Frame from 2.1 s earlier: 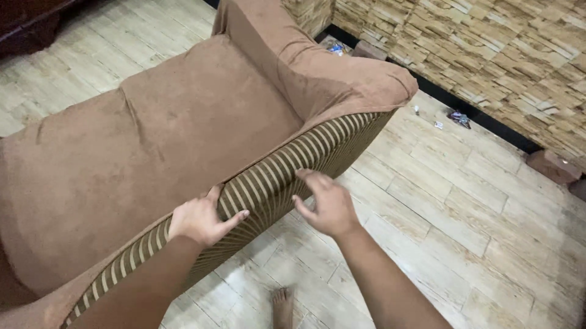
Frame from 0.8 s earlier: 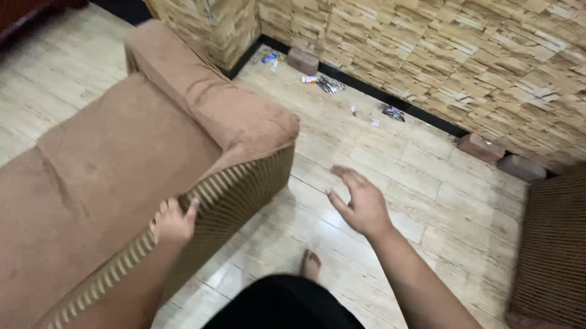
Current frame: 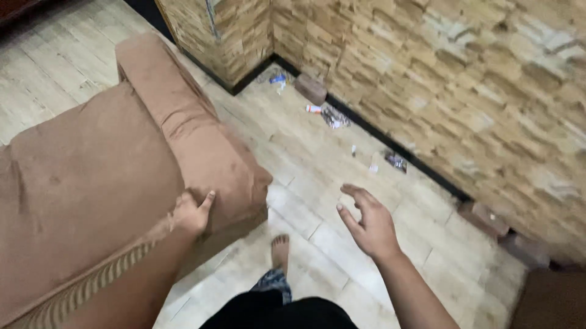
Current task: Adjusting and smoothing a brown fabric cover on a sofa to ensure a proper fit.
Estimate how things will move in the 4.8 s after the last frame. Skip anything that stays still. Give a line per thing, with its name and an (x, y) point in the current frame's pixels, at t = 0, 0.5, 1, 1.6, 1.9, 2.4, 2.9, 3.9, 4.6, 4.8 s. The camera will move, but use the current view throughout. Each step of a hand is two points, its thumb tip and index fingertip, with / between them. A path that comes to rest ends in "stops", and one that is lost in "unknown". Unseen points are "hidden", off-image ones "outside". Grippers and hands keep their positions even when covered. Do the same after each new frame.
brown fabric-covered sofa: (87, 201) (87, 201) (87, 201) (87, 201) (87, 201) (87, 201) (87, 201) outside outside outside
left hand: (211, 200)/(193, 195) (199, 185)/(166, 200) (196, 205)/(167, 203) (214, 230)/(175, 228) (228, 251)/(185, 252) (218, 291)/(182, 293) outside outside outside outside
right hand: (340, 207)/(343, 190) (330, 148)/(330, 134) (341, 105)/(336, 94) (297, 115)/(288, 107) (278, 120)/(269, 113) (218, 139)/(210, 135) (168, 199)/(159, 198) (170, 271)/(153, 263) (171, 257)/(121, 277) (168, 257)/(120, 282)

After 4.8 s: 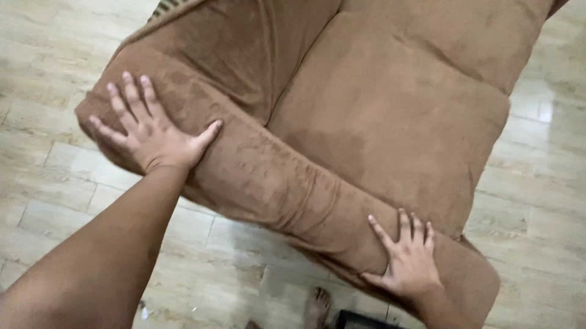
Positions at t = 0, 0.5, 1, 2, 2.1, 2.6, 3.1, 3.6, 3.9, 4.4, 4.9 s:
brown fabric-covered sofa: (357, 78) (377, 78) (412, 60) (430, 28) (432, 27) (414, 32) (402, 26) (404, 11) outside outside outside
left hand: (219, 124)/(139, 74) (222, 115)/(139, 53) (219, 85)/(129, 6) (232, 83)/(133, 15) (232, 79)/(135, 13) (225, 68)/outside (211, 55)/outside (205, 21)/outside outside outside outside
right hand: (363, 277)/(369, 214) (362, 289)/(373, 220) (358, 289)/(378, 220) (321, 231)/(334, 150) (320, 229)/(332, 150) (303, 217)/(318, 144) (290, 209)/(306, 138) (273, 184)/(292, 112) (267, 168)/(288, 95) (260, 148)/(286, 77) (264, 143)/(291, 75)

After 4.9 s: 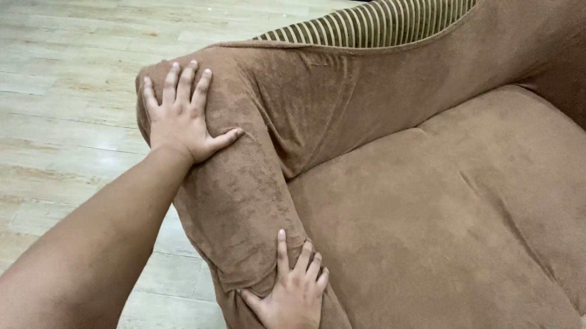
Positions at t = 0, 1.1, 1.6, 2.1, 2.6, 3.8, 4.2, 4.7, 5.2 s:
brown fabric-covered sofa: (417, 164) (397, 172) (411, 182) (426, 188) (413, 211) (397, 260) (387, 252) (374, 240) (358, 235)
left hand: (243, 132)/(206, 69) (237, 122)/(206, 62) (244, 140)/(224, 102) (259, 224)/(252, 190) (262, 281)/(247, 249) outside/(221, 318) outside/(212, 299) (213, 304)/(198, 275) (188, 282)/(174, 253)
right hand: (243, 291)/(286, 226) (229, 276)/(274, 217) (229, 270)/(276, 211) (257, 281)/(268, 238) (264, 316)/(270, 274) outside/(273, 315) outside/(264, 298) outside/(251, 279) (193, 314)/(228, 261)

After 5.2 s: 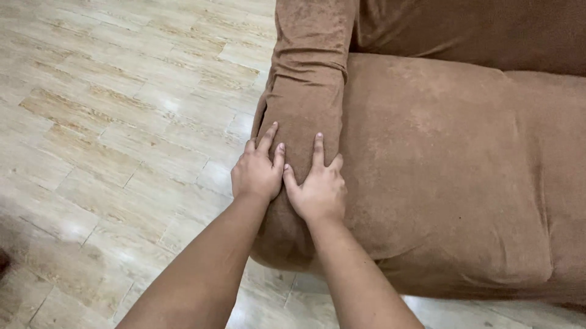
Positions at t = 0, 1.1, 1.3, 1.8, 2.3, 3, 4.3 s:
brown fabric-covered sofa: (467, 114) (455, 98) (455, 94) (457, 100) (463, 96) (467, 107) (522, 124)
left hand: (283, 147)/(274, 124) (281, 140)/(273, 113) (284, 137)/(275, 111) (286, 129)/(277, 104) (278, 124)/(268, 100) (259, 137)/(255, 115) (283, 164)/(278, 136)
right hand: (285, 170)/(322, 135) (289, 163)/(322, 131) (291, 161)/(325, 129) (293, 152)/(327, 123) (285, 145)/(321, 116) (269, 157)/(307, 127) (313, 198)/(337, 156)

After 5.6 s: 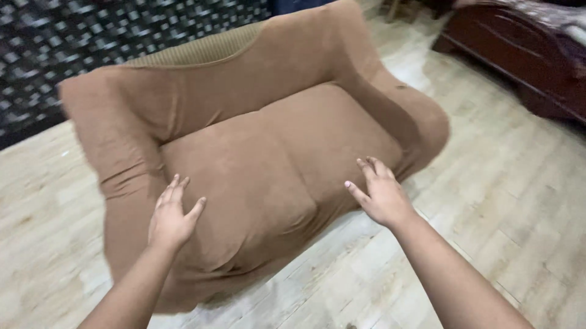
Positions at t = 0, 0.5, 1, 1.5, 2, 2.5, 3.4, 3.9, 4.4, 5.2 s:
brown fabric-covered sofa: (266, 142) (266, 142) (266, 142) (266, 142) (266, 142) (266, 142) (266, 142) (266, 142) (266, 142) (391, 86)
left hand: (204, 201)/(185, 179) (292, 173)/(275, 149) (373, 166)/(354, 145) (399, 131)/(385, 114) (431, 90)/(421, 75) (459, 97)/(441, 84) (470, 107)/(449, 98) (464, 108)/(443, 104) (454, 127)/(437, 123) (454, 117)/(439, 108)
right hand: (349, 186)/(363, 161) (460, 199)/(472, 178) (558, 206)/(569, 188) (573, 174)/outside (583, 144)/outside outside (578, 98)/(574, 88) (528, 86)/(519, 80) (493, 108)/(484, 103) (456, 120)/(455, 111)

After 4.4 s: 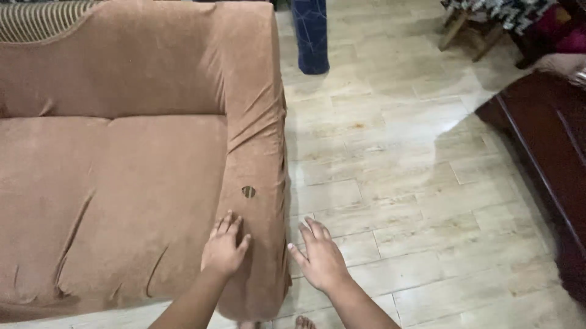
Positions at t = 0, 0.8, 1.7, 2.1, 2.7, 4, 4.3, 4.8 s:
brown fabric-covered sofa: (119, 146) (149, 140) (148, 131) (155, 129) (167, 123) (153, 106) (142, 105) (129, 96)
left hand: (248, 232)/(237, 212) (262, 215)/(255, 191) (257, 211)/(250, 186) (260, 203)/(252, 180) (263, 184)/(254, 162) (264, 146)/(250, 129) (260, 138)/(246, 123) (253, 129)/(239, 113)
right hand: (290, 241)/(302, 219) (272, 217)/(294, 199) (267, 211)/(291, 192) (270, 203)/(293, 184) (273, 182)/(293, 168) (272, 144)/(290, 133) (269, 136)/(285, 127) (261, 127)/(277, 118)

